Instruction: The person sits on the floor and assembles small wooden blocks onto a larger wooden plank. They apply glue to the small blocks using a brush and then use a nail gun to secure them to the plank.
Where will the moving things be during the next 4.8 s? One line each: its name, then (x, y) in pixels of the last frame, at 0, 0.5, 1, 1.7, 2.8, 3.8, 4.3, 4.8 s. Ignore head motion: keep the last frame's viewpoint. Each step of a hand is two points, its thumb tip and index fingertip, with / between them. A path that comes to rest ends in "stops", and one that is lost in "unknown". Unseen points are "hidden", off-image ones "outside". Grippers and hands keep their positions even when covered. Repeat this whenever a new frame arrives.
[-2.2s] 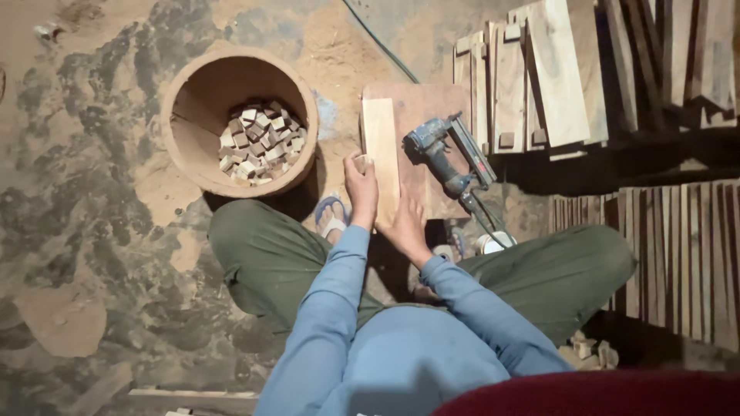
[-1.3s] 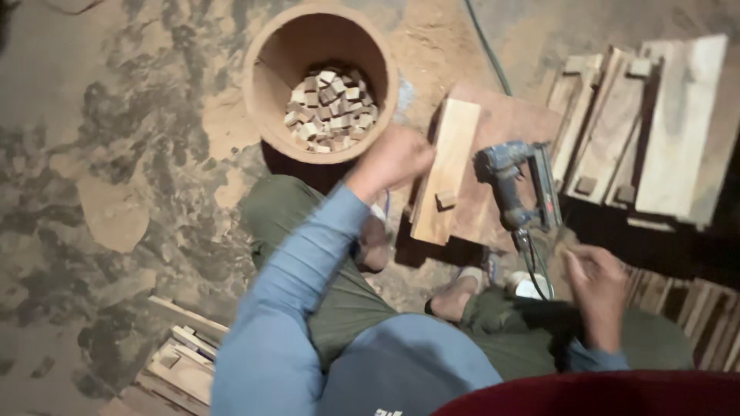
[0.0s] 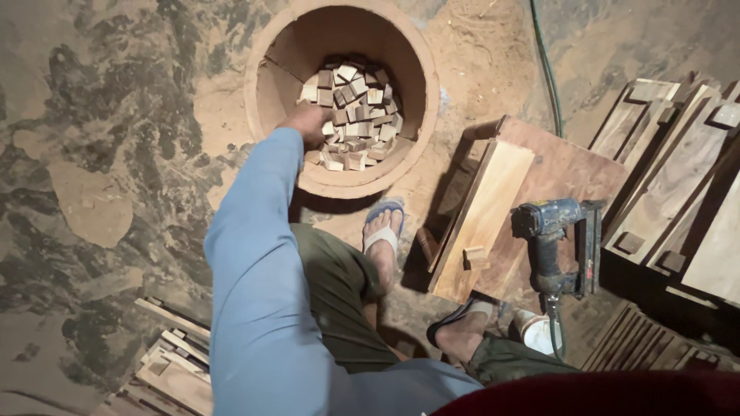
pair of small wooden blocks: hidden hidden hidden (519, 258) (489, 319) (500, 312) (507, 335) (513, 364)
left hand: (315, 137)/(333, 120) (314, 130)/(321, 115) (318, 133)/(318, 125) (517, 271)/(549, 253) (486, 302)/(499, 293) (504, 319)/(508, 287) (511, 339)/(515, 305) (517, 364)/(524, 324)

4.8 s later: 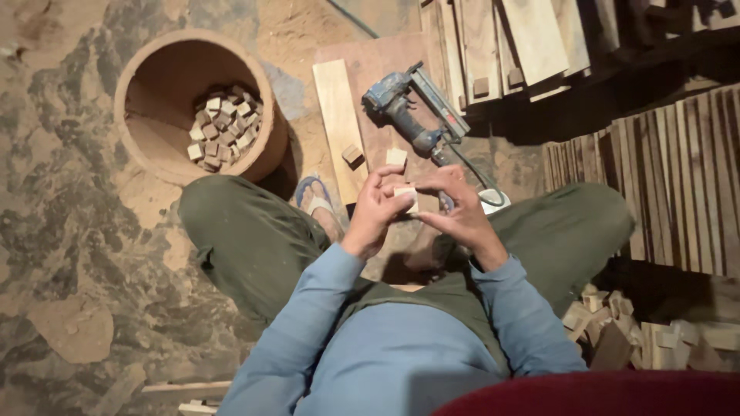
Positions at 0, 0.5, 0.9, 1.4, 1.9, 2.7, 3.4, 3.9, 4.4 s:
pair of small wooden blocks: (406, 200) (475, 217) (534, 169) (533, 175) (547, 181) (540, 181) (532, 177) (535, 181) (535, 183)
flat metal glue spreader: hidden hidden (497, 219) (508, 235) (502, 244) (544, 204) (552, 195) (565, 196) (578, 207)
left hand: (406, 197)/(402, 169) (454, 216)/(478, 174) (517, 162)/(525, 140) (522, 174)/(526, 150) (536, 182)/(542, 158) (524, 188)/(539, 154) (520, 189)/(533, 151) (522, 193)/(535, 153) (520, 195)/(534, 154)
right hand: (420, 217)/(422, 187) (551, 223)/(574, 199) (491, 225)/(500, 218) (517, 245)/(513, 241) (510, 252)/(502, 246) (549, 241)/(561, 216) (579, 242)/(577, 207) (592, 242)/(589, 208) (585, 248)/(592, 220)

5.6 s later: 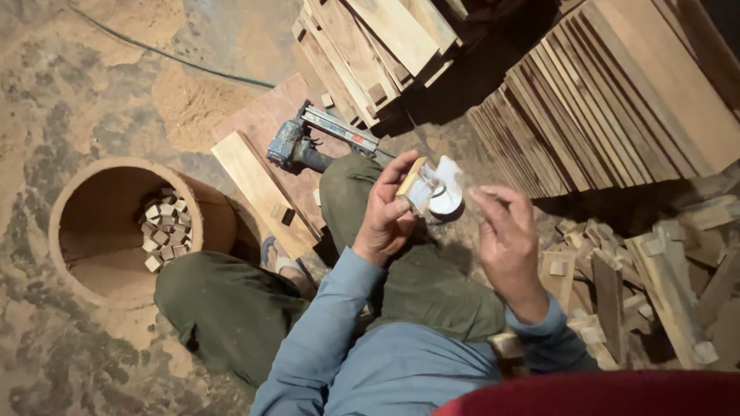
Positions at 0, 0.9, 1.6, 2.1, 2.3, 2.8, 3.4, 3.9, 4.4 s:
pair of small wooden blocks: (417, 186) (260, 92) (281, 103) (276, 106) stops
pair of small pale wooden blocks: hidden (325, 197) (325, 197) (324, 197) (324, 197) (323, 197) (329, 200) (334, 181) (301, 230)
flat metal glue spreader: (457, 181) (474, 140) (486, 128) (489, 125) (482, 135) (492, 139) (491, 135) (461, 138) (347, 219)
left hand: (405, 203)/(414, 153) (265, 104)/(237, 64) (286, 119)/(272, 78) (306, 175)/(305, 167) (322, 192)/(322, 180) (342, 221)/(347, 214) (334, 219)/(321, 180) (339, 200)/(330, 167) (299, 255)/(314, 187)
right hand: (482, 219)/(468, 193) (462, 172)/(470, 146) (465, 157)/(474, 135) (470, 156)/(479, 139) (466, 162)/(477, 143) (477, 164)/(486, 146) (476, 165)/(485, 146) (453, 172)/(458, 151) (371, 234)/(361, 213)

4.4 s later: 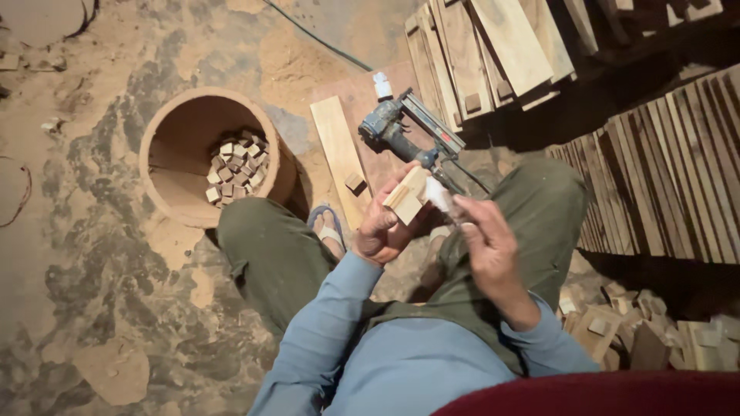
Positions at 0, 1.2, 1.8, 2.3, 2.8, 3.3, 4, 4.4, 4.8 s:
pair of small pale wooden blocks: (407, 194) (397, 185) (421, 195) (414, 190) (404, 191) (385, 188) (376, 185) (385, 189) (360, 188)
flat metal glue spreader: (445, 200) (487, 170) (460, 182) (443, 165) (434, 180) (429, 189) (427, 184) (452, 156) (559, 221)
left hand: (393, 218)/(417, 163) (387, 196)/(394, 157) (405, 191)/(415, 187) (396, 195)/(414, 177) (379, 202)/(399, 175) (373, 205)/(386, 164) (362, 206)/(375, 163) (365, 209)/(377, 166) (332, 205)/(349, 175)
right hand: (466, 221)/(460, 198) (438, 207)/(449, 190) (432, 202)/(441, 176) (457, 182)/(443, 175) (449, 204)/(449, 179) (457, 208)/(445, 189) (451, 213)/(434, 186) (481, 193)/(468, 165) (573, 236)/(571, 218)

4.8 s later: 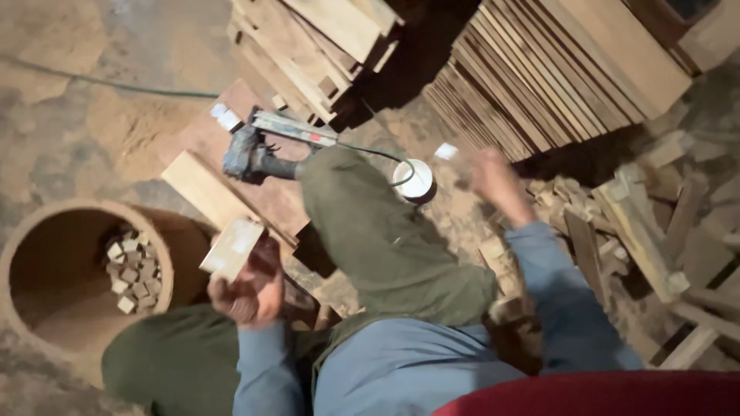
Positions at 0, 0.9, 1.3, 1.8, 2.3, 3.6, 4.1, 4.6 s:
pair of small pale wooden blocks: (232, 248) (333, 220) (347, 200) (332, 207) (310, 215) (261, 228) (157, 201) (223, 188)
flat metal glue spreader: (454, 159) (421, 194) (431, 195) (365, 230) (344, 243) (440, 178) (426, 190) hidden
left hand: (216, 279)/(223, 235) (312, 242)/(322, 214) (329, 224)/(337, 192) (323, 244)/(317, 206) (300, 260)/(290, 213) (236, 266)/(240, 219) (128, 233)/(137, 182) (217, 226)/(179, 170)
right hand: (472, 168)/(463, 152) (424, 195)/(420, 194) (447, 202)/(438, 196) (397, 254)/(373, 228) (380, 264)/(353, 242) (454, 203)/(456, 190) (430, 184)/(433, 175) (248, 225)/(209, 155)

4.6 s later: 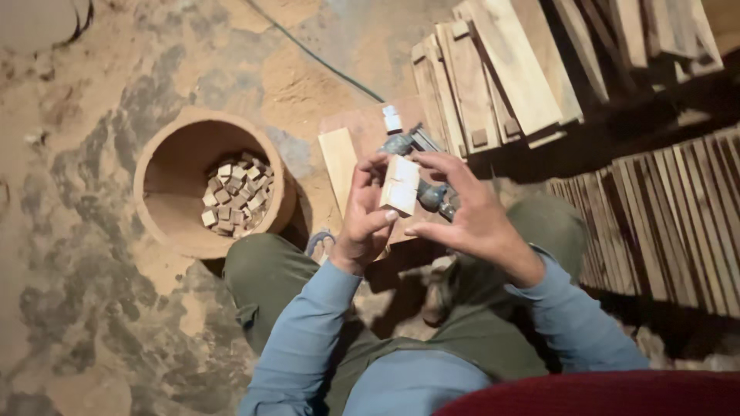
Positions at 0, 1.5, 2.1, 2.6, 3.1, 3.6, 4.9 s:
small brown wooden block: (364, 220) (364, 220) (383, 276) (378, 261) (379, 266) stops
pair of small pale wooden blocks: (400, 185) (410, 110) stops
left hand: (394, 215)/(385, 155) (336, 207)/(329, 207) (380, 279)/(366, 259) (377, 264)/(375, 256) (377, 272)/(360, 262) stops
right hand: (417, 228)/(429, 160) (401, 183)/(401, 173) (383, 267)/(382, 261) (393, 235)/(397, 233) (419, 113)/(426, 101) (400, 116)/(416, 91) (416, 91)/(408, 78)

